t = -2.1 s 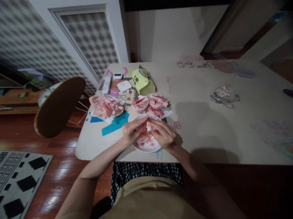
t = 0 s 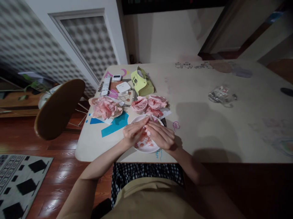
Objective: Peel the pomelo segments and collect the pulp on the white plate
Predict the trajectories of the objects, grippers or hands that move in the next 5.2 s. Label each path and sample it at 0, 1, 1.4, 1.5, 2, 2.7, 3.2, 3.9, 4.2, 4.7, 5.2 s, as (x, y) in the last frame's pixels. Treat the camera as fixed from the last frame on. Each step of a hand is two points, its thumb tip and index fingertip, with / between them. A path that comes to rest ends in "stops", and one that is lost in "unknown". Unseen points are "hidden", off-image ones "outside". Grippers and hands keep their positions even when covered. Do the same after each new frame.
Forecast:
pink pomelo segment: (146, 127) (144, 126) (145, 122) (145, 121) (139, 116) (139, 117) (139, 117) (142, 122) (141, 123) (142, 126) (144, 128)
left hand: (144, 128)/(148, 120) (143, 128)/(143, 118) (141, 127)/(142, 118) (141, 127)/(143, 119) (140, 117)/(138, 111) (143, 117)/(141, 111) (143, 116)/(141, 111) (146, 124)/(145, 118) (147, 126)/(145, 115) (143, 128)/(145, 121) (143, 129)/(145, 125)
right hand: (150, 132)/(144, 127) (150, 134)/(142, 129) (161, 122)/(155, 117) (166, 118)/(157, 112) (160, 114)/(150, 108) (153, 112)/(147, 106) (153, 114)/(145, 108) (155, 120)/(144, 119) (152, 127)/(143, 123) (151, 131)/(142, 129) (154, 125)/(145, 124)

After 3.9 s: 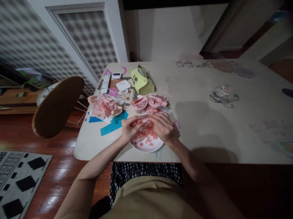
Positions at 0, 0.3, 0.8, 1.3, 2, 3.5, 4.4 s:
pink pomelo segment: (142, 122) (141, 122) (142, 125) (144, 127) (144, 123) (141, 123) (138, 116)
left hand: (147, 123)/(145, 117) (147, 125)/(145, 115) (143, 127)/(145, 120) (143, 129)/(145, 124) (139, 125)/(142, 119) (141, 130)/(147, 125) (143, 115)/(142, 109)
right hand: (156, 120)/(144, 118) (152, 126)/(143, 123) (151, 130)/(142, 128) (154, 125)/(145, 124) (152, 122)/(145, 117) (166, 109)/(160, 106) (147, 123)/(142, 119)

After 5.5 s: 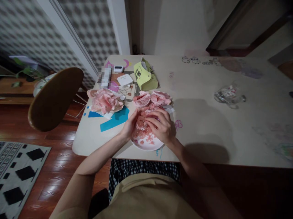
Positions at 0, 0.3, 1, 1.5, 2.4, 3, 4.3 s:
pink pomelo segment: (142, 120) (142, 120) (139, 117) (142, 117) (141, 116) (142, 118) (138, 109)
left hand: (140, 108)/(149, 108) (140, 109)/(149, 108) (138, 107)/(144, 106) (140, 110)/(146, 108) (140, 108)/(144, 106) (140, 109)/(145, 105) (142, 113)/(140, 102)
right hand: (147, 120)/(144, 119) (147, 120)/(145, 121) (163, 110)/(157, 112) (149, 117)/(147, 116) (154, 113)/(149, 110) (150, 118)/(143, 109) (160, 122)/(158, 116)

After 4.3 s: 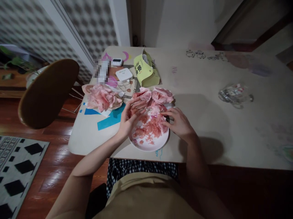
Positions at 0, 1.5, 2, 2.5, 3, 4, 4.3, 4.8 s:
pink pomelo segment: (138, 108) (147, 116) (144, 115) stops
left hand: (142, 112)/(140, 100) (148, 119)/(150, 105) (150, 117)/(147, 110) (148, 114)/(146, 109) (149, 116)/(147, 111) (150, 116)/(146, 113) (150, 117)/(146, 113) (149, 116)/(143, 110)
right hand: (161, 121)/(159, 114) (155, 119)/(148, 108) (155, 117)/(151, 112) (153, 119)/(147, 114) (152, 121)/(147, 118) (155, 118)/(151, 120) (155, 116)/(152, 118) (154, 117)/(154, 116)

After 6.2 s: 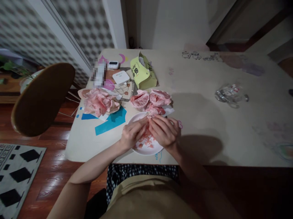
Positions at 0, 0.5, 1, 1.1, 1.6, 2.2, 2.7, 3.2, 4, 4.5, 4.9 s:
pink pomelo segment: (148, 123) (148, 124) (148, 126) (148, 126) (151, 122) (153, 122) (154, 123) (152, 122) (151, 121) (153, 123) (157, 122)
left hand: (145, 128)/(150, 121) (146, 130)/(150, 126) (145, 130)/(149, 125) (144, 130)/(150, 125) (142, 135)/(147, 126) (143, 138)/(150, 128) (142, 141)/(150, 131) unknown
right hand: (151, 124)/(147, 121) (149, 126)/(146, 123) (151, 124)/(147, 123) (152, 124)/(148, 121) (151, 128)/(146, 124) (150, 131)/(147, 126) (152, 132)/(148, 129) (154, 131)/(151, 127) (152, 130)/(149, 126) (156, 124)/(154, 120) (160, 118)/(158, 118)

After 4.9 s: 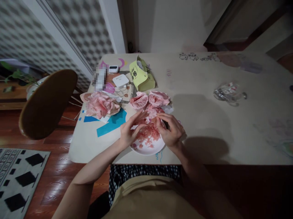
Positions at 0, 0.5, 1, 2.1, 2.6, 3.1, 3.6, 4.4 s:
pink pomelo segment: (155, 122) (155, 122) (148, 124) (148, 124) (145, 125) (148, 126) (149, 126) (148, 122)
left hand: (145, 126)/(142, 111) (151, 132)/(148, 114) (144, 128)/(147, 125) (145, 125)/(143, 116) (143, 123)/(145, 117) (141, 125)/(146, 120) (143, 126)/(147, 119) (144, 125)/(144, 117)
right hand: (158, 118)/(156, 117) (159, 119)/(156, 117) (150, 129)/(147, 125) (151, 128)/(147, 124) (149, 126)/(144, 122) (149, 125)/(145, 123) (150, 125)/(145, 124) (150, 126)/(147, 122)

